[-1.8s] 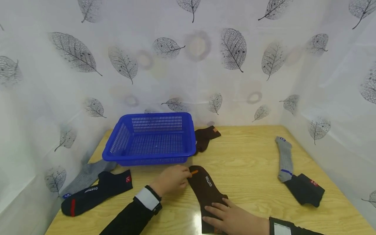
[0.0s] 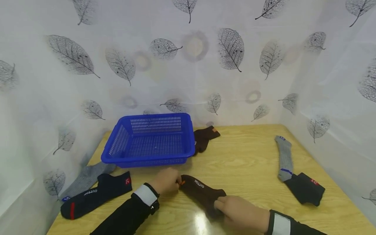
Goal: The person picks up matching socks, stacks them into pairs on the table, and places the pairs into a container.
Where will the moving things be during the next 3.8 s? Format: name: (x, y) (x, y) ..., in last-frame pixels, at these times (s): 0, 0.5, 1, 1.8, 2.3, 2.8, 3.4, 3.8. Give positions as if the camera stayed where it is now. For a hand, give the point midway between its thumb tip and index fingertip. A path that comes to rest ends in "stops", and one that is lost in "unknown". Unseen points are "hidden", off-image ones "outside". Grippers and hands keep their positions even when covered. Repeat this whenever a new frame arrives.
brown sock with orange stripe: (204, 195) (205, 198) (202, 198) (200, 186) (202, 186) stops
left hand: (178, 186) (170, 191) (172, 182) (172, 178) (182, 175) (199, 190) (202, 187) (201, 187)
right hand: (222, 215) (229, 201) (228, 188) (226, 181) (218, 174) (207, 193) stops

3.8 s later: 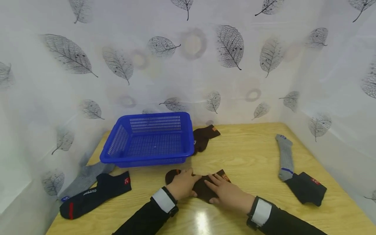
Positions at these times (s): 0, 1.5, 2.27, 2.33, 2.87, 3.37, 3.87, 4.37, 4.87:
brown sock with orange stripe: (203, 136) (203, 136) (203, 136) (203, 136) (201, 138) (205, 146) (214, 163) (219, 162) (222, 161)
left hand: (200, 187) (179, 183) (196, 186) (197, 186) (190, 187) (192, 193) (195, 198) (203, 175) (207, 168)
right hand: (207, 192) (220, 184) (214, 141) (214, 138) (210, 140) (219, 150) (233, 171) (242, 175) (241, 175)

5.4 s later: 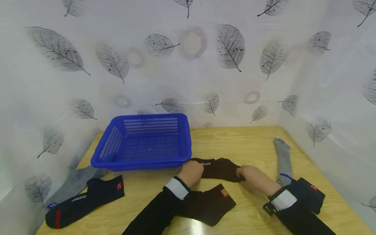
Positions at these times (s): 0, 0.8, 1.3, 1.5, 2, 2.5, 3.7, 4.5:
brown sock with orange stripe: (219, 168) (215, 172) (214, 173) (213, 172) (211, 173) (207, 169) (199, 204) (199, 203)
left hand: (197, 175) (187, 183) (185, 182) (183, 181) (177, 179) (170, 169) (166, 189) (167, 189)
right hand: (241, 180) (239, 184) (240, 180) (241, 179) (240, 172) (237, 165) (225, 193) (223, 190)

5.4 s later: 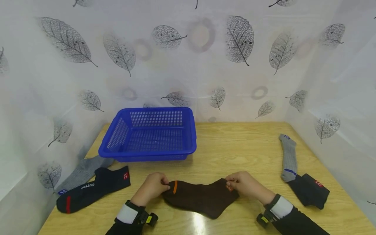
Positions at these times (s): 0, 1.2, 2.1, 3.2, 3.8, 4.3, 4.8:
brown sock with orange stripe: (202, 198) (201, 201) (204, 197) (203, 193) (201, 194) (201, 197) (199, 179)
left hand: (169, 187) (168, 190) (169, 188) (169, 183) (167, 182) (169, 186) (165, 175)
right hand: (225, 182) (220, 187) (224, 187) (229, 184) (227, 185) (225, 190) (228, 169)

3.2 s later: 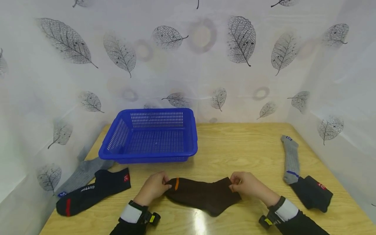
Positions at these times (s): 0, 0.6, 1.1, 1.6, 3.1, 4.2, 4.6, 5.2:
brown sock with orange stripe: (204, 195) (202, 196) (203, 200) (200, 181) (201, 185) stops
left hand: (170, 185) (168, 184) (170, 189) (165, 177) (196, 193) (170, 177) (171, 176) (168, 176)
right hand: (231, 186) (229, 187) (227, 192) (229, 171) (207, 193) (228, 179) (228, 182) (227, 179)

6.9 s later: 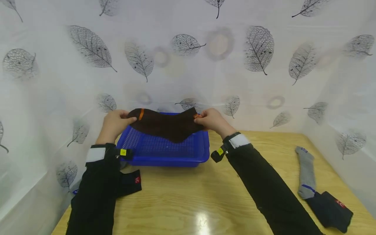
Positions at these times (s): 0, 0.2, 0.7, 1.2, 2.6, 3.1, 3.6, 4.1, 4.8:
brown sock with orange stripe: (169, 126) (166, 125) (163, 131) (163, 136) (169, 146) (170, 147) (176, 149) stops
navy sock with red stripe: (128, 183) (128, 183) (128, 183) (128, 183) (128, 183) (128, 183) (128, 183) (128, 183) (107, 200)
left hand: (133, 117) (133, 117) (137, 123) (141, 127) (148, 139) (151, 134) (168, 143) (138, 189) (142, 197)
right hand: (197, 122) (192, 122) (183, 127) (184, 129) (188, 140) (188, 132) (201, 134) (214, 146) (220, 153)

